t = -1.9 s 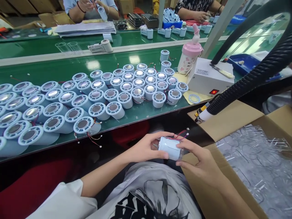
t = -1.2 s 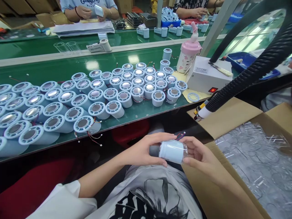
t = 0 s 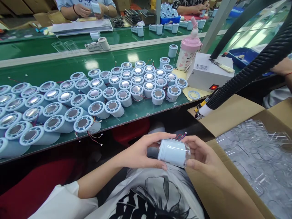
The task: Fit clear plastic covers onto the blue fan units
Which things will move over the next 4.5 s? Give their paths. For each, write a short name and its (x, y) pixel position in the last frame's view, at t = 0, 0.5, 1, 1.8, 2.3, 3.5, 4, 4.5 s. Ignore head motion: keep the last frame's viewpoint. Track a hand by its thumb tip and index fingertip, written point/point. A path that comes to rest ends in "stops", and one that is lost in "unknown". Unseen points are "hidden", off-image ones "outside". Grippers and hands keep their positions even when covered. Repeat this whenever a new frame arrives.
light blue fan unit with wires: (172, 152) (172, 153) (172, 148) (185, 127) (191, 146) (188, 139) (168, 140) (165, 144)
clear plastic cover: (177, 153) (176, 154) (177, 149) (191, 131) (199, 150) hidden hidden hidden
left hand: (168, 174)/(177, 137) (166, 175)/(177, 138) (167, 166)/(175, 132) (182, 137)/(187, 119) (181, 167)/(198, 132) (193, 133)/(193, 137) (172, 129)/(174, 136) (171, 131)/(171, 139)
right hand: (184, 161)/(181, 143) (185, 148)/(180, 144) (184, 137)/(175, 147) (201, 122)/(191, 131) (215, 137)/(198, 149) unknown

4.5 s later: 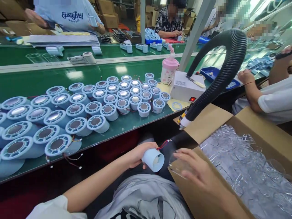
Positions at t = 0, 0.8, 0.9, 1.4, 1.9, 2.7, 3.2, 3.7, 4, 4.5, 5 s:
light blue fan unit with wires: (153, 159) (160, 158) (158, 154) (161, 163) (161, 163) (178, 150) (163, 149) (157, 153) (153, 159) (156, 157) (160, 157)
clear plastic cover: (180, 167) (164, 159) (163, 155) (165, 164) (165, 165) hidden hidden hidden hidden hidden hidden
clear plastic cover: hidden hidden hidden hidden hidden hidden hidden hidden (169, 146) (162, 159) (164, 158)
left hand: (159, 145)/(159, 153) (162, 174)/(165, 147) (161, 166)/(162, 144) (158, 186)/(166, 149) (158, 185)/(165, 149) (182, 144)/(182, 147) (168, 142)/(167, 144) (160, 136)/(163, 148) (162, 156)/(162, 154) (160, 173)/(164, 149) (160, 169)/(164, 145)
right hand: (182, 167)/(174, 155) (170, 153)/(172, 161) (167, 164)/(164, 156) (170, 176)/(169, 157) (170, 174)/(168, 154) unknown

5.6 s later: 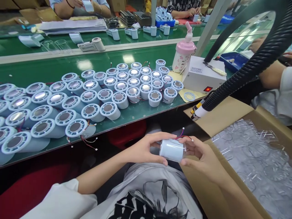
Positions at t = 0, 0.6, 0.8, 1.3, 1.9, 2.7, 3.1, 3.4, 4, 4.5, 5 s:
light blue fan unit with wires: (172, 150) (172, 151) (173, 152) (172, 152) (172, 156) (172, 161) (172, 161) (172, 158) (171, 158) (172, 162) (172, 166)
clear plastic cover: (176, 151) (176, 153) (176, 153) (175, 153) (176, 157) (176, 163) (176, 162) (175, 159) (175, 159) (174, 163) (175, 166)
left hand: (168, 170)/(178, 138) (167, 171)/(177, 138) (166, 171)/(178, 138) (167, 174)/(177, 140) (167, 173)/(180, 148) (166, 171)/(179, 153) (164, 171)/(178, 154) (168, 178)/(175, 144) (166, 179)/(175, 138) (165, 184)/(175, 140) (165, 193)/(179, 148)
right hand: (178, 160)/(178, 144) (181, 145)/(178, 144) (182, 140)/(177, 147) (179, 136)/(170, 155) (186, 139)/(176, 151) (188, 153)/(177, 150) (183, 149)/(170, 151) (187, 146)/(175, 150) (180, 171)/(176, 146) (178, 175)/(174, 153) (181, 179)/(185, 158)

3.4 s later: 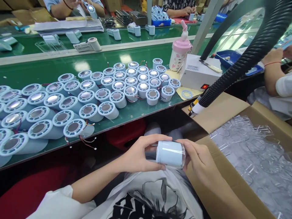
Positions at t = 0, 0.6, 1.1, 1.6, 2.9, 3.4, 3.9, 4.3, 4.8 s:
light blue fan unit with wires: (170, 154) (171, 153) (172, 158) (171, 160) hidden (136, 53) stops
light blue fan unit with wires: (108, 110) (108, 110) (108, 110) (108, 110) (108, 110) (106, 118) (130, 132) (150, 149) (153, 142)
clear plastic cover: (173, 155) (174, 154) (174, 160) (174, 160) hidden (136, 54) stops
clear plastic cover: hidden hidden hidden hidden hidden hidden (167, 143) (167, 138) (160, 144)
left hand: (167, 174)/(173, 141) (165, 174)/(173, 135) (164, 180)/(173, 137) (164, 189)/(177, 144) unknown
right hand: (185, 142)/(174, 147) (179, 167)/(174, 143) (176, 171)/(172, 150) (179, 175)/(183, 154) unknown

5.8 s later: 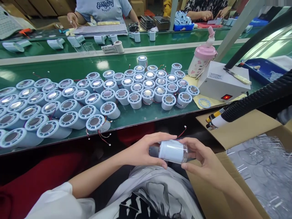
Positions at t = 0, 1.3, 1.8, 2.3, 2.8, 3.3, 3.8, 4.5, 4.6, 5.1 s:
light blue fan unit with wires: (172, 151) (158, 139) (155, 134) (167, 136) (163, 140) (164, 150) (165, 142) (174, 147) (174, 148) (176, 150)
clear plastic cover: (177, 152) (190, 147) (251, 198) hidden hidden hidden hidden hidden hidden hidden
clear plastic cover: hidden hidden hidden hidden (264, 174) (188, 143) (174, 145) (178, 148) (179, 149) (180, 151)
left hand: (168, 172)/(178, 137) (161, 153)/(165, 129) (175, 125)/(174, 130) (185, 134)/(186, 138) (173, 127)/(173, 136) (178, 141)/(176, 144) (170, 157)/(174, 134) (172, 160)/(180, 134) (172, 162)/(181, 135) (173, 165)/(182, 137)
right hand: (181, 164)/(178, 144) (195, 153)/(193, 140) outside/(269, 209) unknown

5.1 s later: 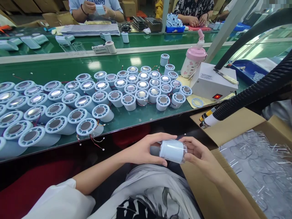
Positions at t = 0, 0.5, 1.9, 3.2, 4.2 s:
light blue fan unit with wires: (172, 151) (172, 152) (170, 142) (172, 146) (172, 152)
left hand: (170, 167)/(178, 137) (169, 169)/(178, 137) (176, 132)/(175, 139) (172, 159)/(178, 138) (169, 169)/(178, 138)
right hand: (181, 153)/(178, 143) (184, 152)/(180, 144) (256, 163)/(256, 158) (184, 137)/(182, 144) (182, 158)/(179, 145)

